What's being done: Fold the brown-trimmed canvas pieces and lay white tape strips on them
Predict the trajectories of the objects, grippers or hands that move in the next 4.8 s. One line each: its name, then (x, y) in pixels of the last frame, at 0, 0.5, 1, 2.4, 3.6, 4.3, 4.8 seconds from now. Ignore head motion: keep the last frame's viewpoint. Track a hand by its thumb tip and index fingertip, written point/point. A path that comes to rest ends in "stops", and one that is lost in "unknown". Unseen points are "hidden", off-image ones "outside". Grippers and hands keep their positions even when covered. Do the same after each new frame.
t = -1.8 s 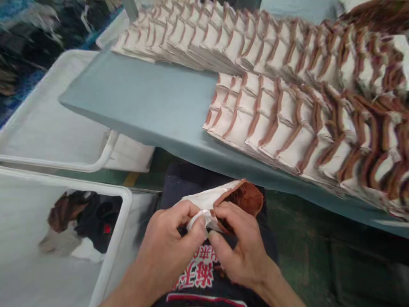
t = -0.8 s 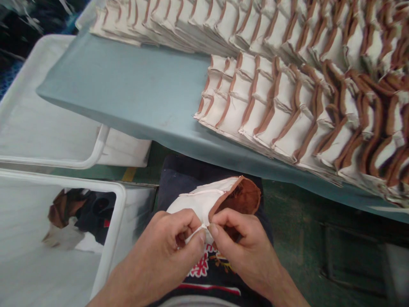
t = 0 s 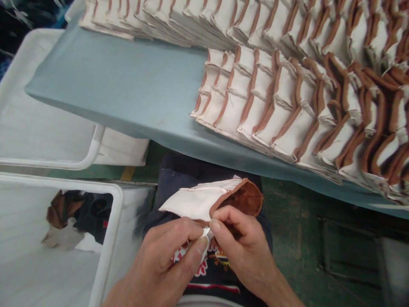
brown-trimmed white canvas piece: (213, 200) (221, 195) (218, 192) (203, 247) (171, 209) (204, 222) (203, 236)
white tape strip: hidden hidden hidden (239, 232) (170, 177) (202, 181) (203, 184)
left hand: (202, 238)/(202, 256) (196, 218)/(202, 229) (195, 219)/(202, 227) (224, 211)/(255, 188) (163, 189)/(171, 205) (198, 186)/(192, 209) (200, 189)/(187, 213)
right hand: (212, 220)/(212, 236) (215, 215)/(216, 234) (208, 223)/(211, 233) (245, 202)/(242, 213) (201, 191)/(185, 185) (214, 181)/(213, 194) (226, 191)/(211, 199)

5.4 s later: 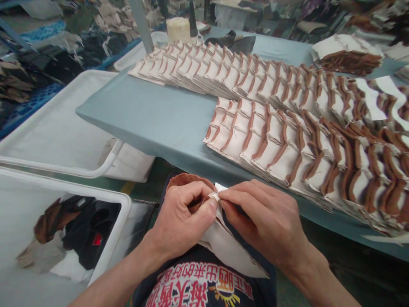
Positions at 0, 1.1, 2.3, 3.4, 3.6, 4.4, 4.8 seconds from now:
brown-trimmed white canvas piece: (214, 226) (208, 214) (207, 215) (209, 234) (209, 234) (200, 215) (196, 209)
white tape strip: (219, 191) (220, 195) (220, 200) (217, 215) (217, 211) (213, 193) (214, 204)
left hand: (214, 201)/(213, 216) (213, 204)/(217, 214) (215, 209)/(216, 223) (219, 234)/(207, 238) (223, 230)/(205, 233) (215, 216)/(211, 227) (215, 227)/(215, 230)
right hand: (224, 198)/(218, 204) (230, 201)/(225, 209) (232, 207)/(229, 217) (218, 226)/(232, 232) (217, 217)/(231, 230) (218, 214)/(219, 213) (223, 215)/(218, 213)

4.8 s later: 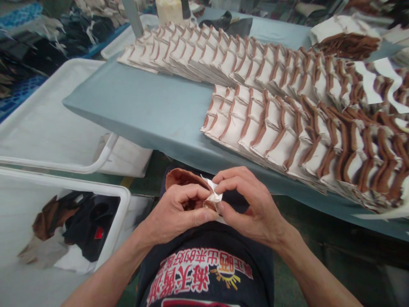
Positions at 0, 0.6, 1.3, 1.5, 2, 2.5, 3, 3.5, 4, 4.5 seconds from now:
brown-trimmed white canvas piece: (195, 194) (195, 194) (190, 200) (188, 197) (198, 192) (201, 193) (200, 192) (206, 194) (210, 200) (209, 202)
white tape strip: (213, 189) (214, 187) (213, 204) (215, 203) (228, 202) (229, 201) (219, 197) (219, 195) (220, 197) (217, 198)
left hand: (214, 210)/(215, 213) (208, 202)/(217, 211) (192, 205)/(200, 213) (191, 201)/(201, 208) (209, 197)/(216, 205) (211, 197)/(218, 207) (213, 197)/(218, 206) (217, 202)/(220, 211) (214, 204)/(218, 215) (214, 203)/(215, 215)
right hand: (222, 199)/(217, 197) (220, 196)/(217, 196) (223, 199)/(215, 198) (232, 201)/(223, 200) (227, 199)/(225, 192) (224, 194)/(222, 195) (226, 194)/(225, 198) (228, 197)/(226, 203) (226, 197)/(228, 206) (225, 198)/(224, 207)

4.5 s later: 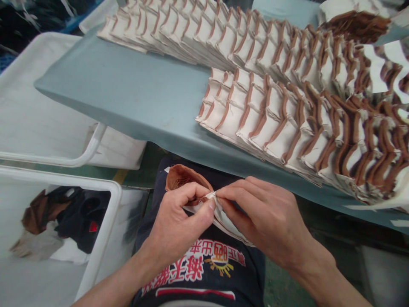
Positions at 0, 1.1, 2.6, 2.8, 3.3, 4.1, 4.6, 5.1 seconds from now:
brown-trimmed white canvas piece: (203, 200) (207, 207) (212, 219) (211, 222) (209, 235) (210, 234) (206, 227) (203, 220)
white tape strip: (212, 195) (213, 202) (214, 209) (209, 210) (189, 186) (202, 217) (211, 213) (212, 210)
left hand: (208, 201)/(210, 213) (209, 211)/(212, 220) (214, 216)/(212, 221) (212, 219)/(204, 224) (199, 240)/(192, 242) (210, 225)/(197, 229) (208, 213)/(203, 223) (208, 209)/(196, 216)
right hand: (220, 196)/(220, 204) (227, 202)/(222, 211) (230, 206)/(239, 213) (226, 209)/(233, 216) (210, 212)/(214, 222) (211, 215)/(207, 201) (204, 224)/(212, 212) (201, 218)/(211, 216)

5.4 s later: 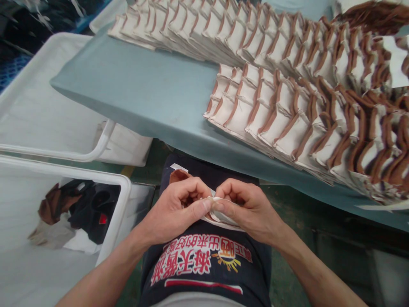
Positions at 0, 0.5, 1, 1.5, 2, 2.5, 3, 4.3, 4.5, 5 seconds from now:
brown-trimmed white canvas piece: (211, 211) (208, 208) (208, 203) (207, 203) (206, 196) (208, 208) (209, 203) (208, 202) (208, 202) (211, 195)
white tape strip: (216, 200) (215, 201) (223, 206) (217, 204) (215, 199) (216, 203) (224, 208) (225, 208) (225, 206) (226, 202)
left hand: (214, 201)/(205, 210) (213, 210)/(209, 217) (213, 208)/(215, 218) (213, 207)/(211, 216) (211, 202)/(211, 212) (210, 201)/(207, 208) (216, 206)/(211, 214) (208, 188)/(214, 207) (211, 189)/(212, 209) (228, 212)/(230, 204)
right hand: (209, 202)/(217, 209) (209, 205)/(215, 211) (209, 211)/(217, 210) (212, 204)/(216, 209) (215, 207)/(224, 218) (213, 208)/(225, 215) (216, 208)/(224, 213) (222, 205)/(216, 203) (224, 205)/(215, 207) (233, 201)/(231, 208)

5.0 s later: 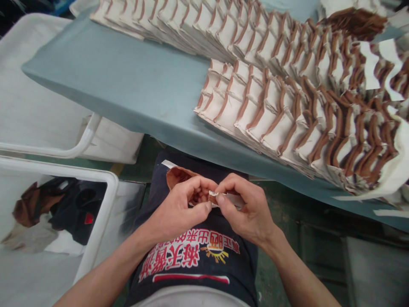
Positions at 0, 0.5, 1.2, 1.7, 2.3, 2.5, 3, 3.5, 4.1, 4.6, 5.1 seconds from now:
white tape strip: (213, 195) (214, 196) (214, 203) (212, 199) (215, 195) (215, 192) (216, 193) (216, 190) (217, 192) (213, 193) (214, 194)
left hand: (215, 205)/(218, 197) (209, 204)/(207, 209) (220, 198)/(203, 218) (225, 193)/(204, 212) (224, 181)/(208, 203) (221, 179)/(207, 201) (228, 180)/(210, 199) (226, 177)/(209, 197) (227, 181)/(212, 199) (224, 188)/(209, 195) (216, 180)/(205, 197)
right hand: (220, 195)/(218, 201) (219, 196)/(218, 203) (220, 212)/(218, 219) (217, 209)/(213, 216) (221, 200)/(217, 208) (220, 198)/(218, 207) (220, 198)/(217, 206) (219, 195)/(217, 202) (220, 197)/(219, 205) (216, 201)/(220, 208) (214, 212)/(205, 212)

